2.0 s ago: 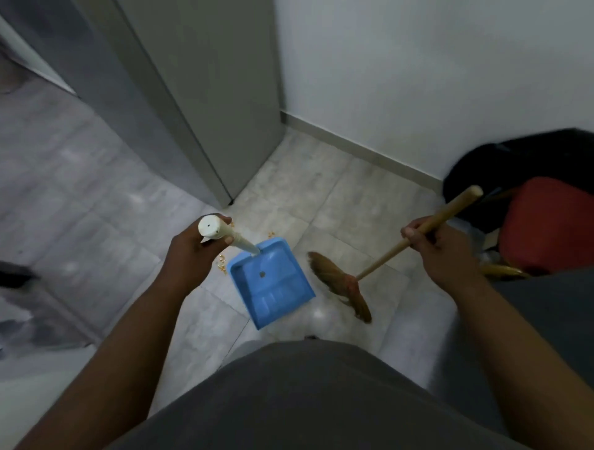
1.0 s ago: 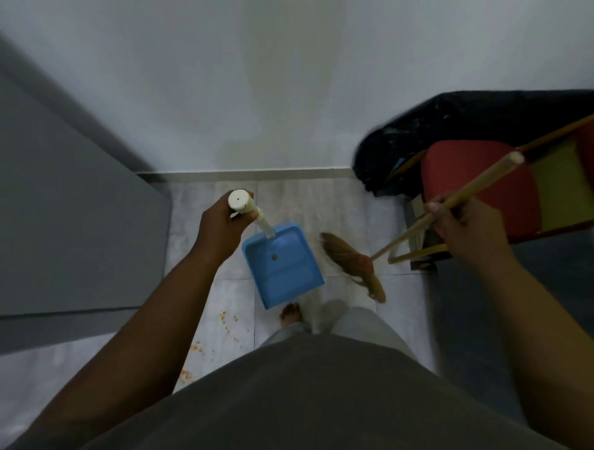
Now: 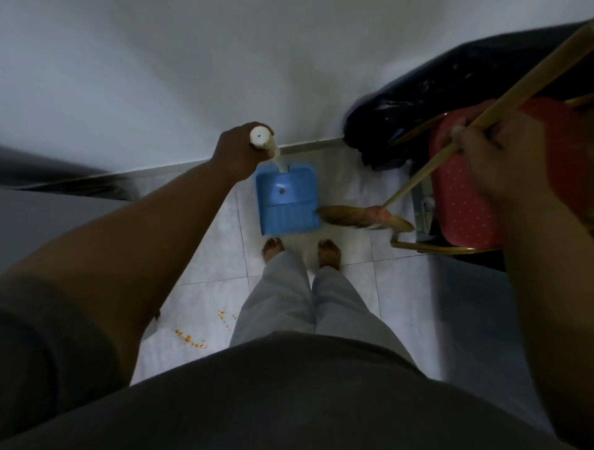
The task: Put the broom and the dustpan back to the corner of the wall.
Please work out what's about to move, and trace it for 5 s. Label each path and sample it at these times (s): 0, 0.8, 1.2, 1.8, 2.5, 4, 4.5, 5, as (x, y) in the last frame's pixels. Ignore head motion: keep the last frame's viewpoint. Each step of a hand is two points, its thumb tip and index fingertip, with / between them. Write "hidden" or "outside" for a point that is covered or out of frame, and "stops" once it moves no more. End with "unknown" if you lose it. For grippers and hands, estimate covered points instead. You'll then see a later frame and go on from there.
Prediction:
blue dustpan with white handle: (287, 194) (302, 173) (304, 168) (297, 170) (297, 170) (297, 170) (297, 170) hidden
straw broom with wooden handle: (392, 200) (334, 186) (323, 171) (324, 168) (317, 173) (317, 173) (317, 173) hidden
left hand: (274, 154)/(270, 134) (284, 101)/(276, 84) (286, 97)/(272, 78) (271, 117)/(246, 97) (165, 88)/(127, 53) outside outside outside
right hand: (460, 128)/(450, 130) (328, 84)/(328, 96) (306, 88)/(314, 88) (306, 111)/(316, 111) (226, 46)/(250, 7) outside outside outside

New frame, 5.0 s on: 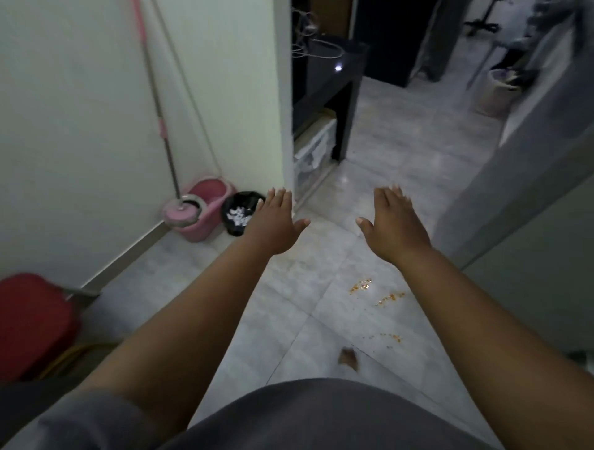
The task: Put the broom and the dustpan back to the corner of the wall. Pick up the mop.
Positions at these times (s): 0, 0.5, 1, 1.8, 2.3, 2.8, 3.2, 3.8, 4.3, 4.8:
pink spin mop: (162, 128) (162, 128) (162, 128) (162, 128) (162, 128) (163, 126) (165, 132) (148, 120) (146, 125) (167, 143)
left hand: (307, 217)/(286, 188) (182, 196)/(155, 178) (133, 184)/(104, 175) (109, 127)/(93, 117) (131, 98)/(121, 90) (153, 98)/(146, 97) (151, 91)/(155, 99) (126, 73)/(131, 83) (125, 77)/(127, 82) (153, 94)/(157, 103)
right hand: (360, 216)/(380, 188) (226, 174)/(232, 150) (172, 155)/(171, 136) (130, 111)/(137, 96) (145, 82)/(155, 73) (145, 62)/(149, 65) (137, 60)/(141, 66) (106, 36)/(112, 44) (102, 36)/(110, 45) (131, 44)/(142, 57)

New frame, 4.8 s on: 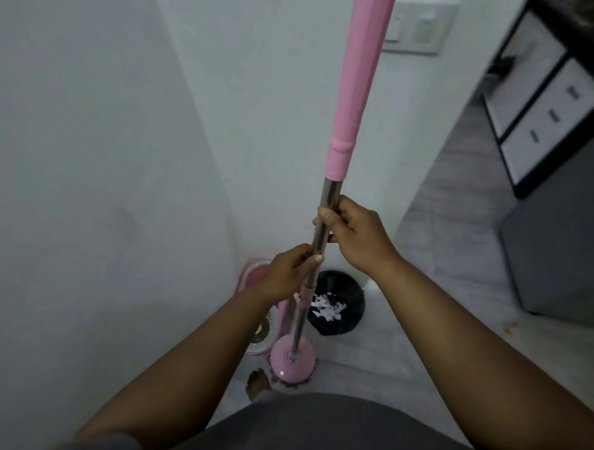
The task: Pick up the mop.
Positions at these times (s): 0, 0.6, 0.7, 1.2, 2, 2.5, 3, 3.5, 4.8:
pink spin mop: (305, 295) (501, 388) (530, 403) outside outside outside outside outside outside
left hand: (319, 255)/(318, 261) (586, 377)/(569, 380) outside outside outside outside outside outside outside
right hand: (320, 208)/(320, 216) outside outside outside outside outside outside outside outside

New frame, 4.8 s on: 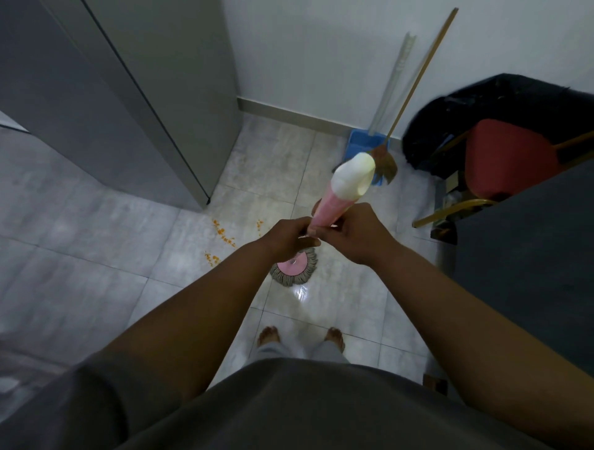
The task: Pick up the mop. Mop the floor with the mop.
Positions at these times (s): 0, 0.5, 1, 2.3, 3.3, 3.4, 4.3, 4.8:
pink spin mop: (306, 241) (314, 291) (300, 340) (329, 354) (324, 336) (324, 335) (331, 320) (309, 275)
left hand: (314, 241)/(318, 233) (328, 307)/(331, 290) (312, 381)/(320, 358) (331, 385)/(341, 366) (333, 342)/(345, 353) (331, 340)/(344, 352) (339, 320)/(345, 333) (324, 285)/(330, 295)
right hand: (310, 230)/(315, 220) (324, 320)/(324, 296) (317, 428)/(311, 402) (357, 422)/(347, 432) (358, 403)/(341, 419) (357, 400)/(339, 415) (363, 362)/(351, 382) (341, 313)/(330, 331)

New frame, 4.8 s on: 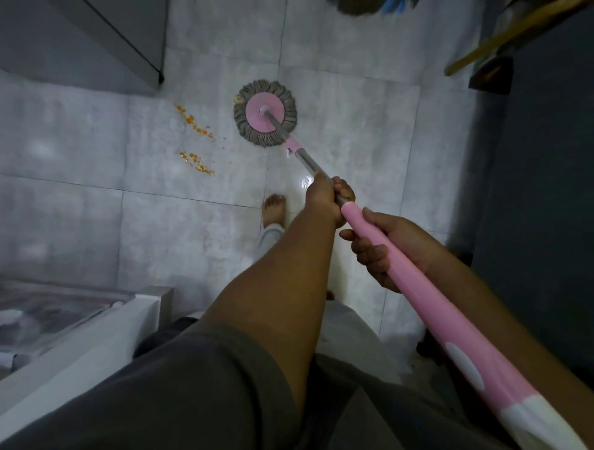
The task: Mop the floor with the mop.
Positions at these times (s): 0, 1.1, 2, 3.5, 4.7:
pink spin mop: (304, 159) (274, 121) outside outside (287, 37)
left hand: (329, 170)/(339, 184) (294, 134)/(305, 148) outside outside (302, 65)/(311, 80)
right hand: (359, 211)/(343, 238) (318, 164)/(308, 194) outside outside (314, 89)/(296, 111)

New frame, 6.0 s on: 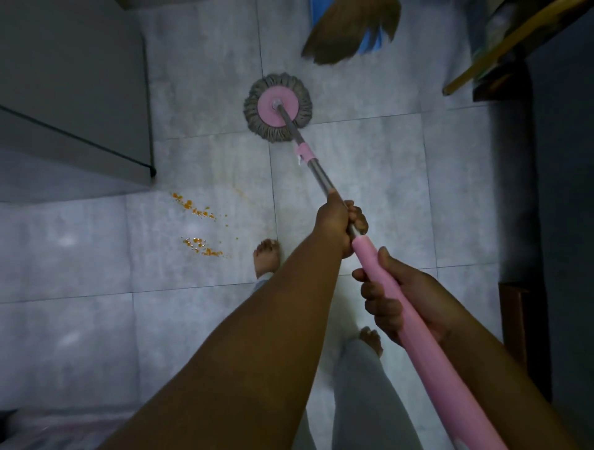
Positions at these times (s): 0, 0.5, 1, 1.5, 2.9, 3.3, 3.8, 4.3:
pink spin mop: (317, 172) (279, 58) (259, 129) (188, 189) (273, 278) (178, 199) (253, 305) (314, 414)
left hand: (338, 187)/(353, 206) (304, 98)/(310, 104) (282, 148)/(296, 161) (228, 196)/(240, 210) (309, 274)/(328, 296) (221, 192)/(237, 201) (282, 274)/(296, 297) (340, 373)/(361, 404)
right hand: (377, 247)/(354, 276) (312, 101)/(294, 124) (301, 181)/(286, 211) (237, 242)/(232, 281) (350, 362)/(341, 404) (213, 232)/(208, 263) (313, 361)/(313, 408) outside

